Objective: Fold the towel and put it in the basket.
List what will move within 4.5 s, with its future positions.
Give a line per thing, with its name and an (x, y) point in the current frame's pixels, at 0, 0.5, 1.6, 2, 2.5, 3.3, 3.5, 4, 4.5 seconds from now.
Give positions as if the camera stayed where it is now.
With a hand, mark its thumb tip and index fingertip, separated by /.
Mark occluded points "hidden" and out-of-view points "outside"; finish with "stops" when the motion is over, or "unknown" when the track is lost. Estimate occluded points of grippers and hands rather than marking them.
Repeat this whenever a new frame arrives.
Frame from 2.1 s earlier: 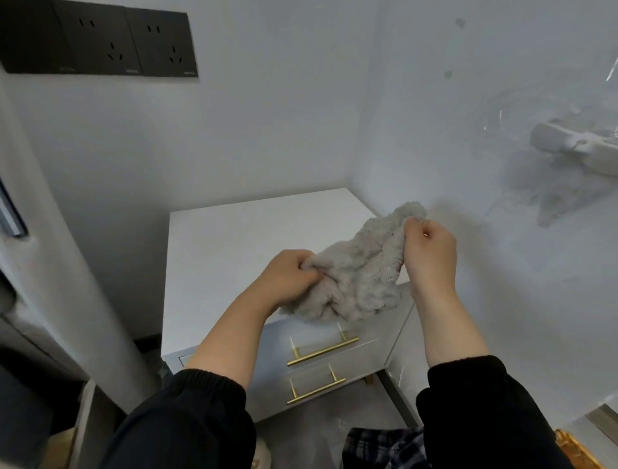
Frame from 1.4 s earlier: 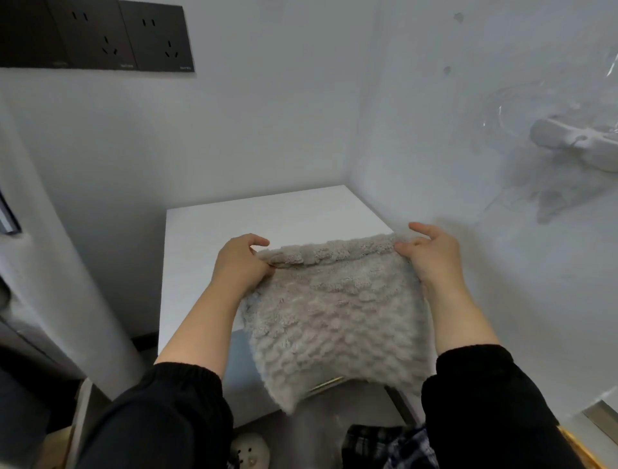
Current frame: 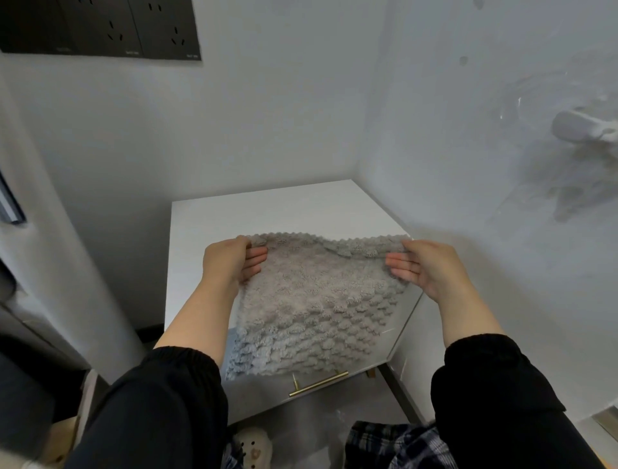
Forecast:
gray textured towel: (317, 300) (321, 230) (320, 267) (321, 269) (321, 264) (319, 249) stops
left hand: (248, 243)/(254, 244) (246, 181)/(256, 179) (232, 282)/(249, 274) (244, 287)/(253, 287) (300, 288)/(295, 256) (286, 263)/(289, 262) (286, 263)/(290, 264) (309, 269)/(299, 267) (307, 269)/(303, 245)
right hand: (400, 241)/(398, 246) (401, 188)/(378, 194) (395, 294)/(393, 287) (401, 299)/(402, 292) (390, 275)/(399, 281) (349, 264)/(345, 261) (353, 264)/(349, 263) (365, 274)/(351, 274) (410, 273)/(394, 272)

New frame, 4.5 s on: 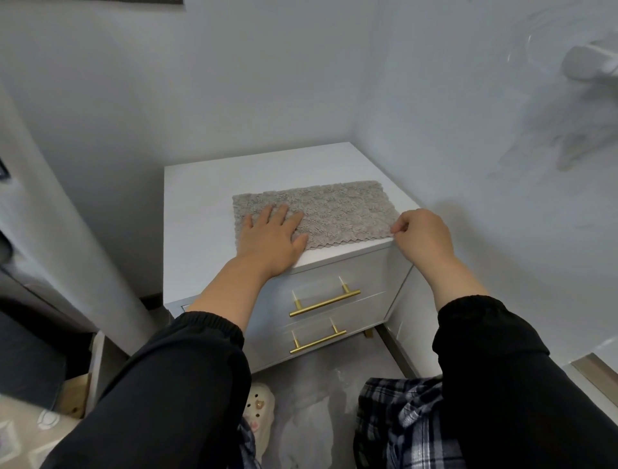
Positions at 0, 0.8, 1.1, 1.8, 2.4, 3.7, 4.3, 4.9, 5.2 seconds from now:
gray textured towel: (317, 215) (339, 251) (336, 249) (352, 253) (324, 239) (328, 246) (327, 233) (326, 236) (323, 222)
left hand: (304, 230)/(299, 206) (319, 202)/(304, 231) (340, 210)/(310, 184) (320, 220)/(303, 228) (288, 174)/(298, 185) (291, 218)/(293, 213) (285, 207)/(292, 199) (297, 216)/(292, 196) (286, 203)/(291, 194)
right hand: (408, 232)/(392, 232) (394, 203)/(395, 197) (378, 196)/(361, 182) (376, 201)/(410, 209) (364, 174)/(360, 180) (359, 218)/(359, 211) (365, 209)/(353, 203) (352, 218)/(352, 197) (353, 207)/(351, 194)

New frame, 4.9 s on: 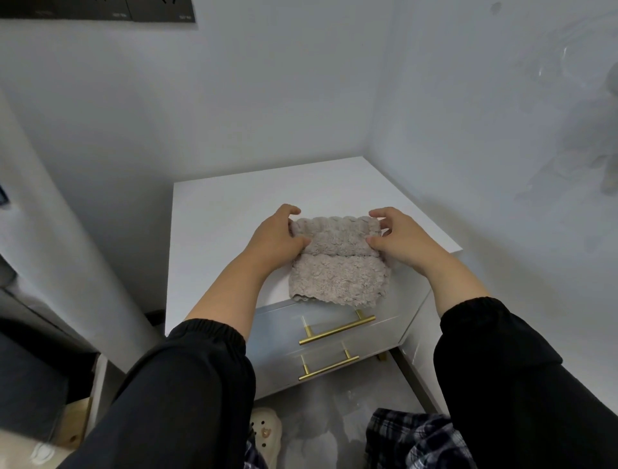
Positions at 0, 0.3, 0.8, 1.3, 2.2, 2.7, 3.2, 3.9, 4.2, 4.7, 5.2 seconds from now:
gray textured towel: (338, 258) (336, 244) (338, 242) (341, 248) (471, 271) outside outside outside outside outside outside
left hand: (308, 237)/(302, 215) (297, 224)/(302, 213) (306, 212)/(302, 230) (323, 253)/(302, 214) (448, 290)/(442, 270) outside outside outside outside outside outside
right hand: (366, 240)/(366, 217) (367, 228)/(366, 215) (364, 214)/(369, 229) (360, 256)/(368, 224) (499, 282)/(496, 266) outside outside outside outside outside outside

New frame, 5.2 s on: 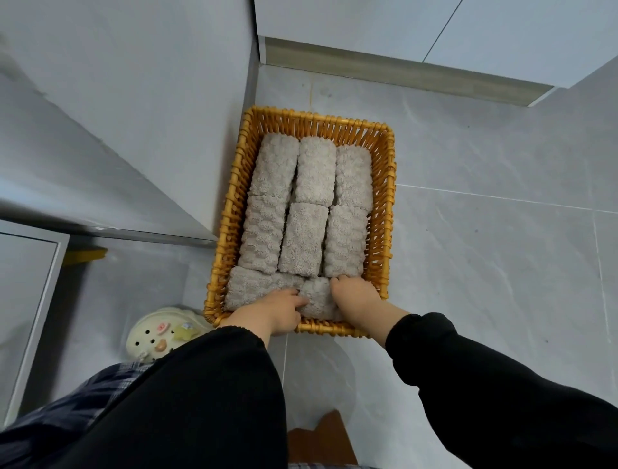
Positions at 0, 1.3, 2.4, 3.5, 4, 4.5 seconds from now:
left hand: (296, 311)/(306, 295) (272, 251)/(268, 218) (267, 278)/(252, 238) (266, 275)/(270, 236) (272, 275)/(275, 240) (265, 285)/(269, 249)
right hand: (340, 297)/(336, 284) (301, 223)/(303, 197) (270, 226)/(260, 201) (329, 213)/(350, 194) (272, 203)/(278, 179) (268, 215)/(274, 188)

